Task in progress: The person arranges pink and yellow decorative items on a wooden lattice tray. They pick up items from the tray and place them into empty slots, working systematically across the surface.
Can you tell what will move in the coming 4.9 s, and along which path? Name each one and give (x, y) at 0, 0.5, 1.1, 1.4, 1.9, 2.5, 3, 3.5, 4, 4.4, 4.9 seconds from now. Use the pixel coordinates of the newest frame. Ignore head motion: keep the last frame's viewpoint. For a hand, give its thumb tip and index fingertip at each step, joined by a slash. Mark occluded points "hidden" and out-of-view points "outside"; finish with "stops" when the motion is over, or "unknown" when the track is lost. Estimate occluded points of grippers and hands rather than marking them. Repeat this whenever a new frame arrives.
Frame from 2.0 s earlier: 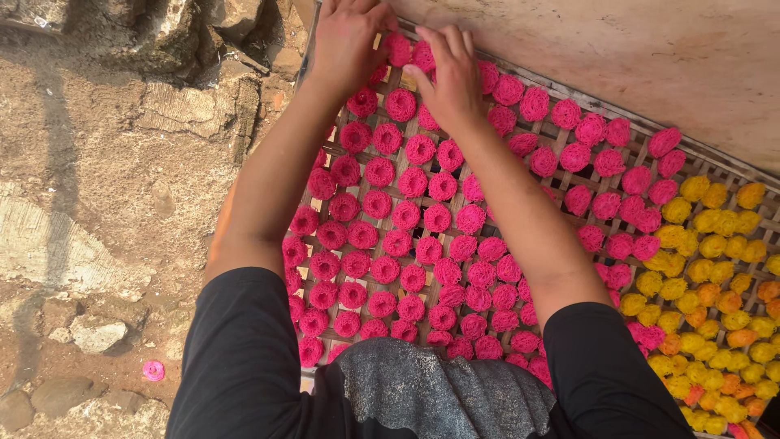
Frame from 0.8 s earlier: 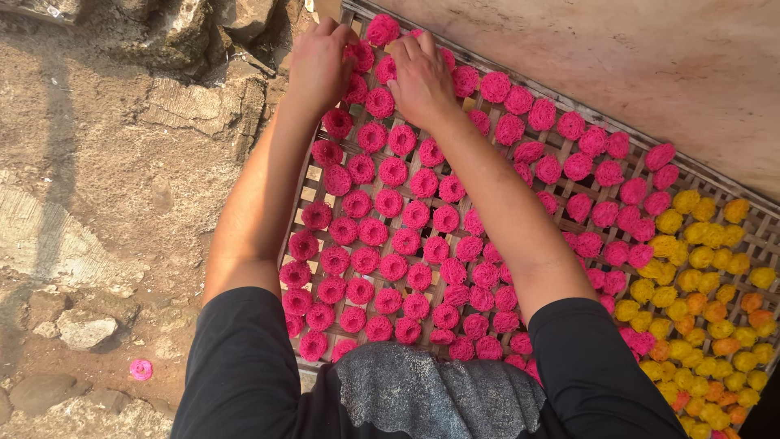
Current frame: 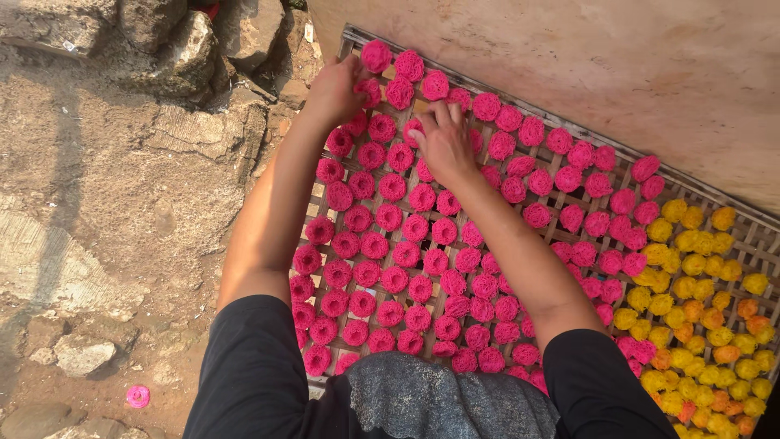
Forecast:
pink rosette: (381, 128) (380, 123) (394, 103) stops
pink rosette: (355, 122) (351, 116) (361, 102) stops
pink rosette: (372, 155) (372, 155) (372, 155) (372, 155) (379, 141) (389, 127) stops
pink rosette: (339, 141) (339, 143) (339, 144) (335, 133) (362, 125) stops
pink rosette: (400, 157) (400, 157) (395, 159) (399, 143) (405, 139) (412, 135) stops
left hand: (363, 98)/(357, 74) (350, 112)/(340, 101) (338, 130)/(334, 113) (341, 143)/(334, 124) (326, 169)/(335, 152) (340, 160)/(332, 137) (366, 159)/(368, 152) (378, 173)/(390, 152) (383, 159)/(384, 139) (414, 180)/(414, 150) (406, 190)/(406, 171)
right hand: (410, 134)/(419, 115) (380, 128)/(386, 111) (398, 155)/(404, 137) (394, 162)/(405, 140) (372, 153)/(386, 131) (437, 127)/(455, 110) (432, 155)/(442, 141) (439, 151)/(444, 137) (439, 188)/(449, 177) (437, 196)/(445, 184) (433, 216)/(441, 205)

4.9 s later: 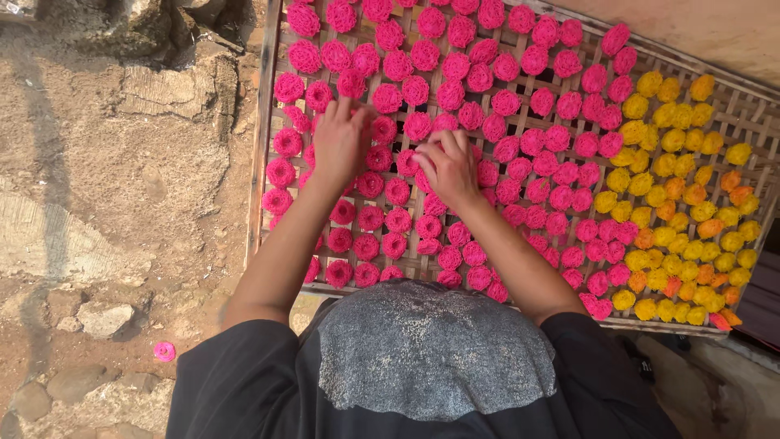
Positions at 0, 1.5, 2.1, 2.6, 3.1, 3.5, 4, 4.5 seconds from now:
left hand: (377, 130)/(372, 108) (391, 132)/(381, 119) (378, 137)/(384, 124) (382, 156)/(377, 135) (379, 148)/(380, 140) (375, 247)/(373, 227) (368, 231)/(366, 206) (380, 233)/(376, 219)
right hand: (412, 154)/(419, 139) (407, 199)/(410, 185) (402, 218)/(408, 202) (403, 234)/(410, 214) (396, 252)/(394, 228) (401, 233)/(395, 225) (418, 192)/(421, 173) (436, 184)/(436, 172)

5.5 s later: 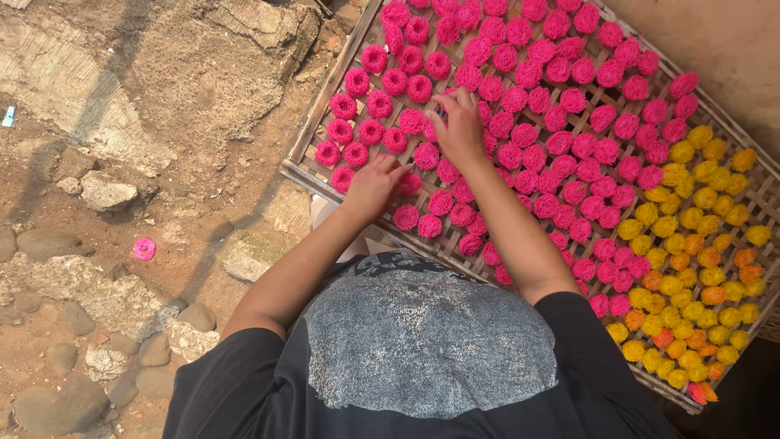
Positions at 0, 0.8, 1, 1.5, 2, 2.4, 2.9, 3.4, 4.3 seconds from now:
left hand: (405, 186)/(408, 165) (416, 57)/(433, 42) (418, 60)/(426, 53) (405, 77)/(402, 53) (406, 79)/(404, 51) (400, 70)/(408, 57) (424, 95)/(427, 79) (378, 94)/(375, 77) (374, 89)/(385, 77)
right hand: (425, 116)/(434, 103) (446, 42)/(462, 25) (448, 44)/(466, 21) (450, 79)/(460, 65) (444, 70)/(451, 60) (455, 73)/(458, 65) (441, 95)/(445, 78) (406, 102)/(406, 80) (398, 138)/(403, 115)

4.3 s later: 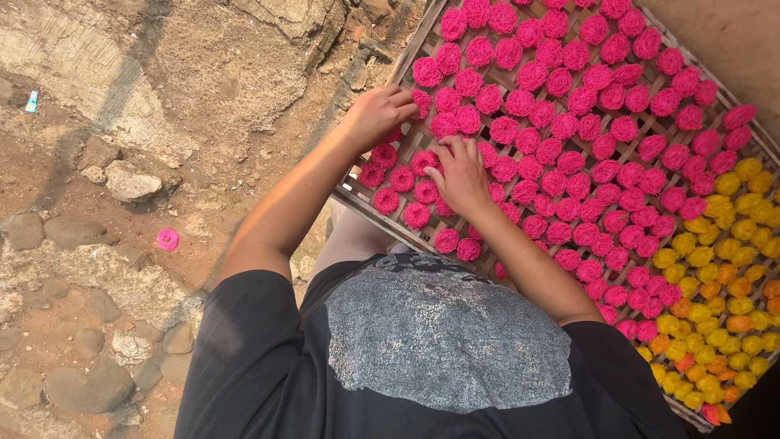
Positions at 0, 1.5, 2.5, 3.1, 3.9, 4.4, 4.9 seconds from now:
left hand: (404, 119)/(416, 108) (369, 138)/(357, 120) (352, 169)/(349, 140) (348, 168)/(348, 149) (399, 165)/(407, 142) (413, 211)/(408, 188) (439, 197)/(452, 171)
right hand: (426, 170)/(432, 147) (396, 178)/(388, 154) (371, 202)/(362, 186) (380, 201)/(381, 190) (418, 182)/(424, 170) (488, 190)/(501, 167) (498, 230)/(516, 219)

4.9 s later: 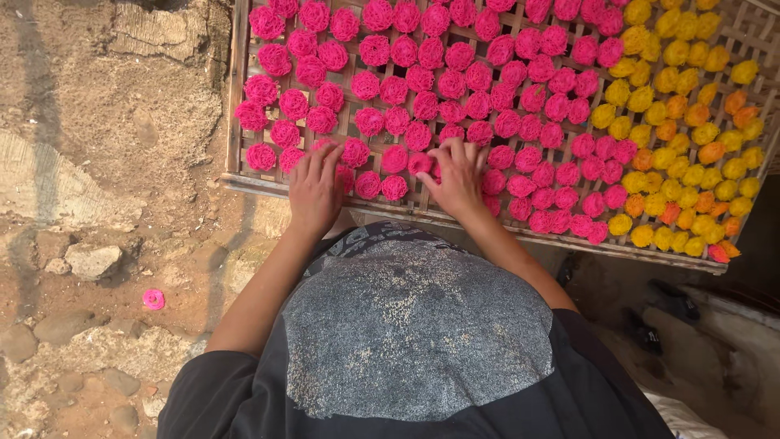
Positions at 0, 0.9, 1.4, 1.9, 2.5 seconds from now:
wooden lattice tray: (500, 85) (500, 85) (500, 85) (490, 70) (489, 72)
left hand: (343, 174)/(340, 143) (461, 130)/(460, 81) (383, 79)/(365, 39) (266, 108)/(247, 106) (224, 117)/(230, 141)
right hand: (422, 176)/(433, 158) (450, 188)/(477, 146) (534, 157)/(566, 121) (539, 174)/(577, 141) (534, 216)/(508, 211)

